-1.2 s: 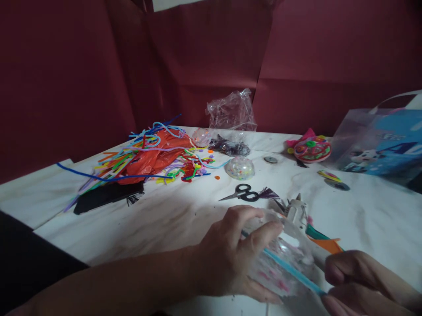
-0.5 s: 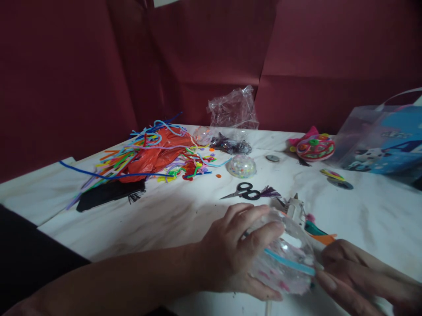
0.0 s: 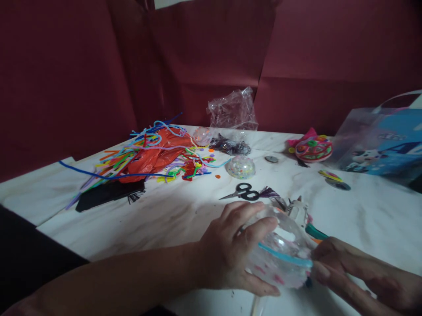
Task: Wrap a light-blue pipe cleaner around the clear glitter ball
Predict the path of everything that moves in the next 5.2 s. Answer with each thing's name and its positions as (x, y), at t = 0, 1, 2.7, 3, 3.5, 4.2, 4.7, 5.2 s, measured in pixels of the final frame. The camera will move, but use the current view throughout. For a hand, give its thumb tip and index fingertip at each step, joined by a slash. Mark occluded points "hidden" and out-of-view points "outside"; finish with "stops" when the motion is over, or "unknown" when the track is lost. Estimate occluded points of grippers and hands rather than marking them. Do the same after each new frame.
clear glitter ball: (278, 248) (275, 247) (272, 244) (273, 244) (266, 246) (266, 247) (265, 249) (265, 252)
light-blue pipe cleaner: (286, 258) (279, 251) (281, 246) (281, 245) (275, 248) (268, 249) stops
left hand: (288, 300)/(275, 223) (286, 309)/(279, 217) (264, 254)/(271, 208) (266, 250)/(270, 209) (265, 254)/(266, 215) (283, 282)/(268, 218) outside/(272, 214) (276, 290)/(276, 218)

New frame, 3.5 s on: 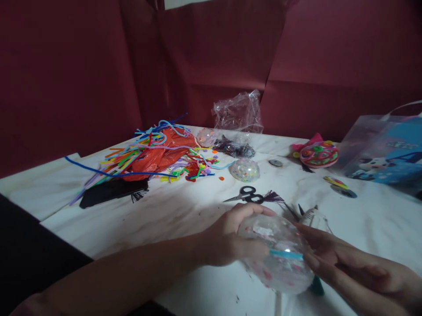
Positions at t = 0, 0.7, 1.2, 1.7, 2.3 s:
light-blue pipe cleaner: (286, 255) (278, 255) (276, 254) (278, 254) (284, 248)
left hand: (276, 261)/(275, 220) (296, 291)/(277, 223) outside/(281, 219) (286, 298)/(285, 224) (296, 315)/(290, 226)

